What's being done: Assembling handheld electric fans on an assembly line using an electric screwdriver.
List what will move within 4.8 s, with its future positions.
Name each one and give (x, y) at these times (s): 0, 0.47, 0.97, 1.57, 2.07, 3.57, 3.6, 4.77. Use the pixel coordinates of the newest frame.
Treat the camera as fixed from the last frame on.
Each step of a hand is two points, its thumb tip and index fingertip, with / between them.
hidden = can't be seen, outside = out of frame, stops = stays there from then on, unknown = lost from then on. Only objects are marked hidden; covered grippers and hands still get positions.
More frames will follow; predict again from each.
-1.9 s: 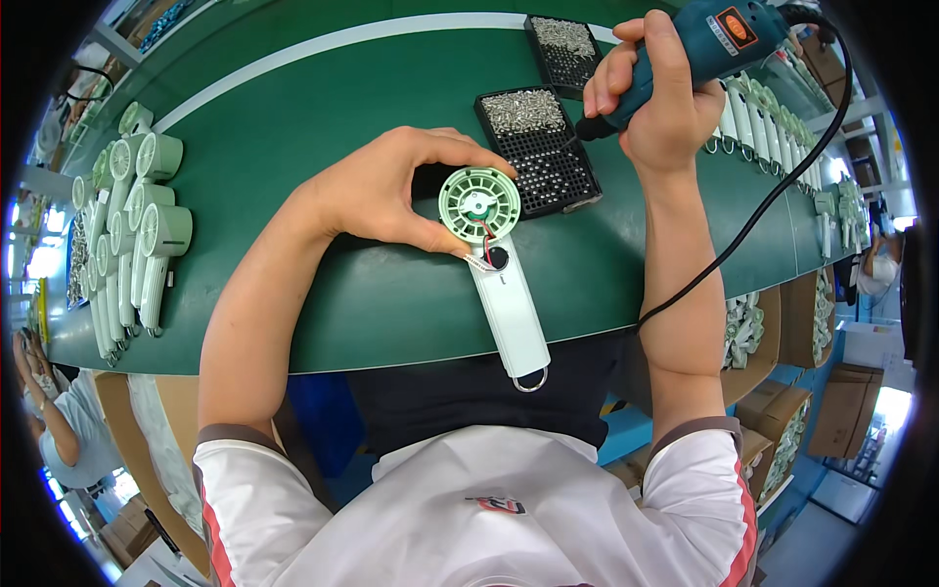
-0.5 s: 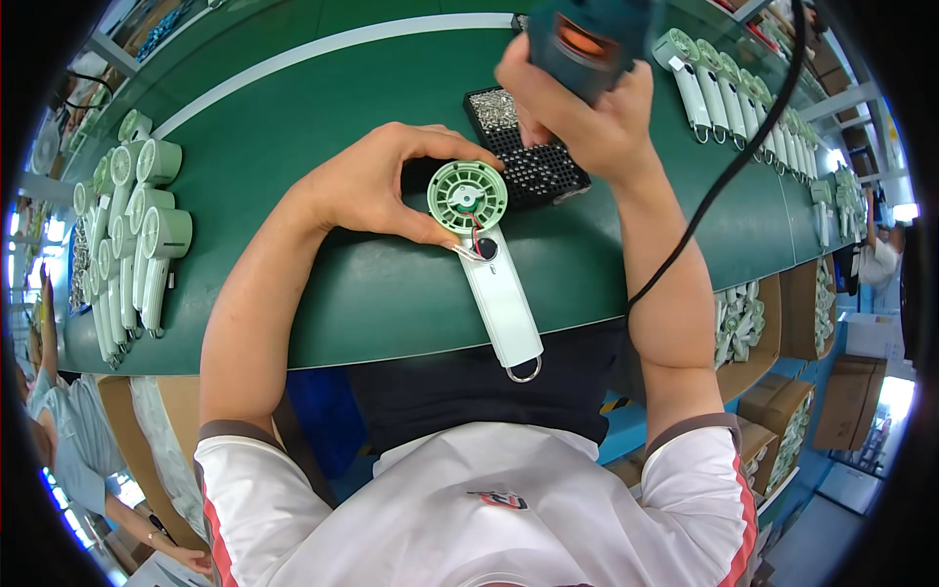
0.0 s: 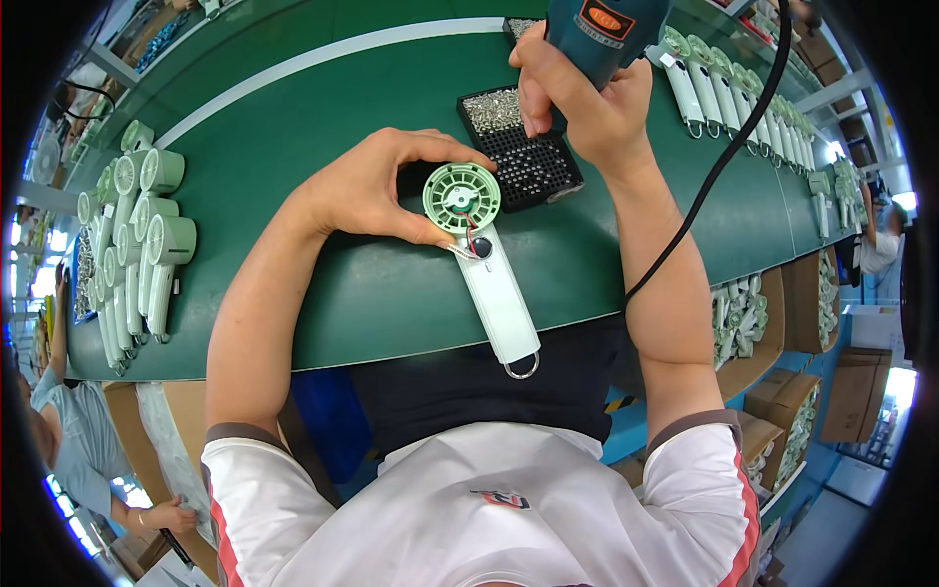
teal electric screwdriver: (594, 44) (626, 43) (644, 45) (675, 53) (612, 53) (628, 144) (630, 148) (691, 133)
left hand: (448, 246)/(490, 170) (448, 243)/(490, 170) (452, 244)/(491, 166) (456, 242)/(485, 169) (455, 243)/(482, 169) (459, 246)/(487, 168) (459, 246)/(487, 168) (479, 183)/(477, 157)
right hand: (525, 33)/(529, 59) outside/(575, 28) (613, 10)/(584, 17) (687, 7)/(627, 5) outside (705, 164)/(524, 85) (706, 169)/(524, 90) (802, 152)/(687, 55)

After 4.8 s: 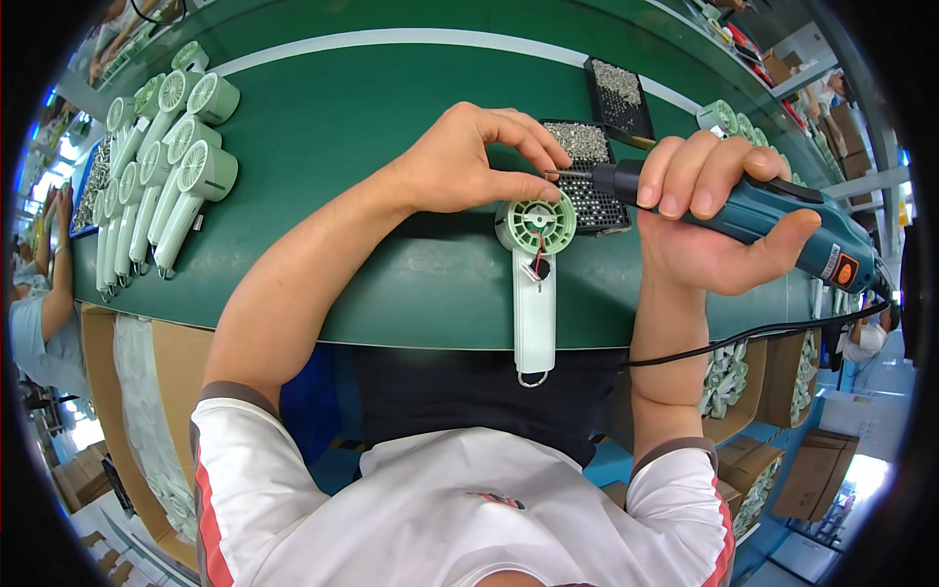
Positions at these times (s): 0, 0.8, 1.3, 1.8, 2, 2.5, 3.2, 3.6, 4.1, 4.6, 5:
teal electric screwdriver: (748, 213) (744, 209) (748, 209) (747, 202) (753, 182) (720, 125) (645, 79) (603, 56) (759, 111) (726, 136) (720, 133)
left hand: (547, 203)/(549, 179) (543, 188)/(547, 177) (543, 189)/(548, 179) (533, 194)/(558, 172) (508, 229)/(570, 162) (502, 245)/(546, 190) (502, 250)/(527, 201) (499, 251)/(526, 203) (499, 249)/(542, 196) (498, 251)/(548, 189) unknown
right hand: (820, 243)/(767, 160) (816, 236)/(755, 156) (814, 230)/(752, 154) (810, 206)/(742, 138) (809, 174)/(742, 115) (751, 84)/(664, 55) (576, 57)/(552, 69) (527, 54)/(524, 80) (744, 78)/(685, 56) (717, 99)/(690, 94) (711, 90)/(686, 98)

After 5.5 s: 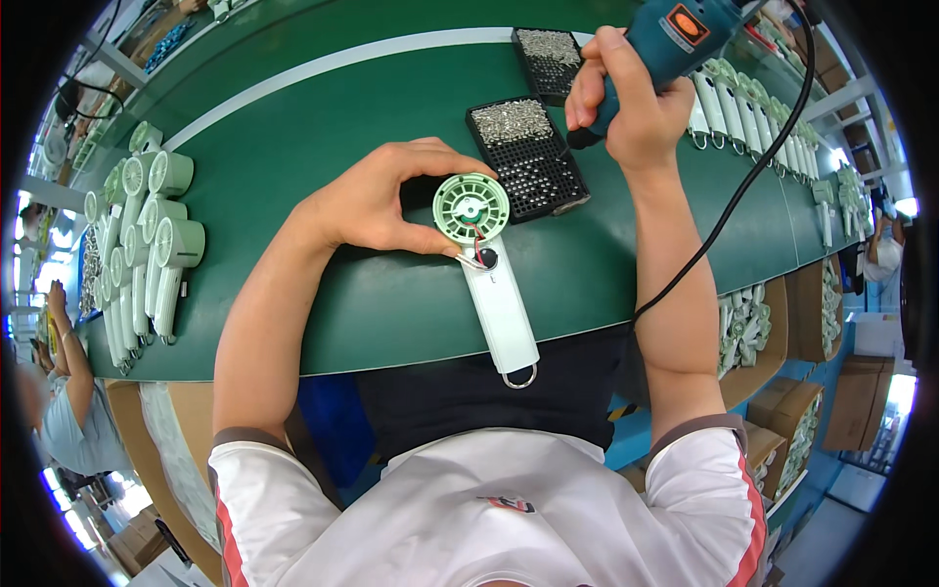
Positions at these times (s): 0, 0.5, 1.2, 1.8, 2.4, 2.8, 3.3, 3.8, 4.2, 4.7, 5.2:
mint green handheld fan: (489, 267) (491, 270) (492, 268) (493, 265) (487, 270) (491, 273) (491, 273) (489, 276) (369, 316) (425, 286) (529, 196)
teal electric screwdriver: (650, 66) (661, 70) (658, 93) (631, 82) (551, 96) (478, 47) (784, 157) (640, 193) (618, 182) (643, 183) (643, 183)
left hand: (454, 252)/(489, 178) (455, 251)/(493, 177) (461, 250)/(499, 177) (464, 247)/(498, 177) (448, 255)/(485, 184) (432, 251)/(461, 173) (444, 243)/(482, 175) (451, 235)/(489, 162) (357, 231)/(451, 142) (370, 216)/(447, 134) (439, 175)/(456, 110)
right hand: (610, 36)/(589, 48) (635, 34)/(608, 40) (720, 30)/(603, 22) (679, 18)/(561, 27) (457, 76)/(463, 115) (413, 106)/(423, 55) (692, 111)/(693, 64) (646, 191)/(640, 156) (640, 176)/(617, 144) (652, 166)/(638, 122) (576, 241)/(567, 185)

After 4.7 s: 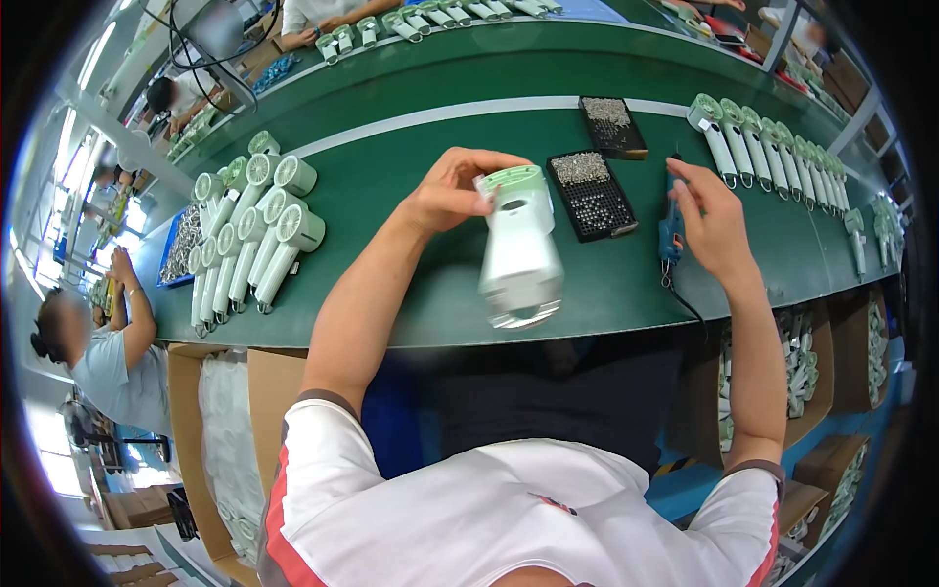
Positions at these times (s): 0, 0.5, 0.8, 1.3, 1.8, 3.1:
mint green handheld fan: (518, 242) (584, 206) (606, 202) (802, 214) (847, 251) (851, 240)
left hand: (477, 216)/(529, 171) (524, 196)/(534, 155) (534, 217)/(548, 152) (512, 206)/(525, 175) (499, 211)/(505, 191) (393, 214)/(386, 201)
right hand: (679, 197)/(667, 164) (620, 247)/(613, 210) (638, 251)/(627, 207) (800, 247)/(812, 232) (840, 264)/(848, 267) (711, 154)/(707, 138)

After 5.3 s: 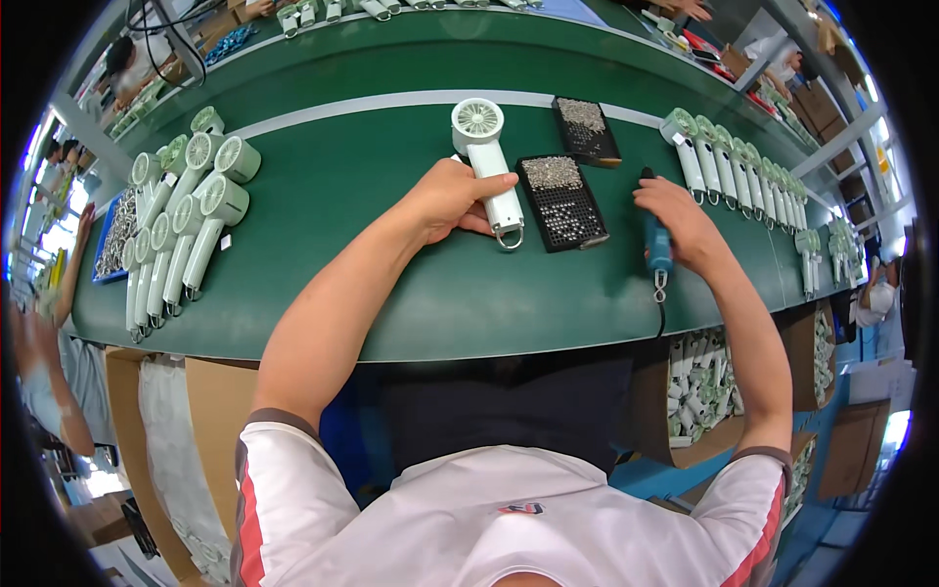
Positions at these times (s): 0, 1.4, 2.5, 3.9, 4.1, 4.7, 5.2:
teal electric screwdriver: (656, 232) (663, 138) (663, 133) (632, 159) (635, 157) (703, 224) (670, 258)
left hand: (515, 176)/(505, 192) (523, 189)/(505, 207) (524, 190)/(509, 208) (527, 192)/(512, 208) (529, 192)/(515, 206) (504, 187)/(498, 196) (529, 184)/(512, 194)
right hand: (657, 226)/(645, 198) (652, 106)/(626, 111) (648, 104)/(623, 107) (597, 147)/(567, 148) (576, 150)/(560, 158) (593, 212)/(605, 174) (675, 254)/(667, 225)

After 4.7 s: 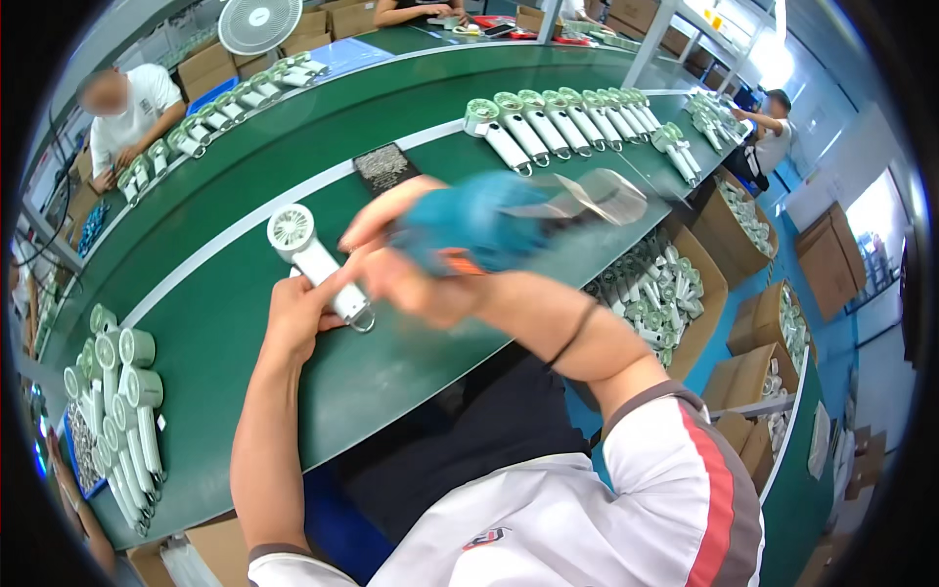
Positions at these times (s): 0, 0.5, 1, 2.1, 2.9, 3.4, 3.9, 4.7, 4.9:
teal electric screwdriver: (462, 227) (520, 242) (504, 227) (519, 242) stops
mint green handheld fan: (315, 264) (322, 253) (318, 243) (313, 326) (334, 337) (335, 347) (337, 362) (387, 338) (384, 334)
left hand: (336, 272)/(338, 281) (352, 259)/(348, 272) (352, 252)/(346, 267) (261, 318)/(263, 245) (305, 330)/(307, 264) (305, 339)/(302, 256) (300, 349)/(308, 267) (335, 342)/(348, 269) (333, 337)/(349, 271)
right hand: (362, 280)/(355, 242) (524, 236)/(499, 216) (513, 210)/(475, 189) (352, 340)/(337, 364) (402, 288)/(417, 259) (348, 310)/(331, 282) (349, 315)/(351, 275) (397, 297)/(339, 283) (400, 283)/(335, 275)

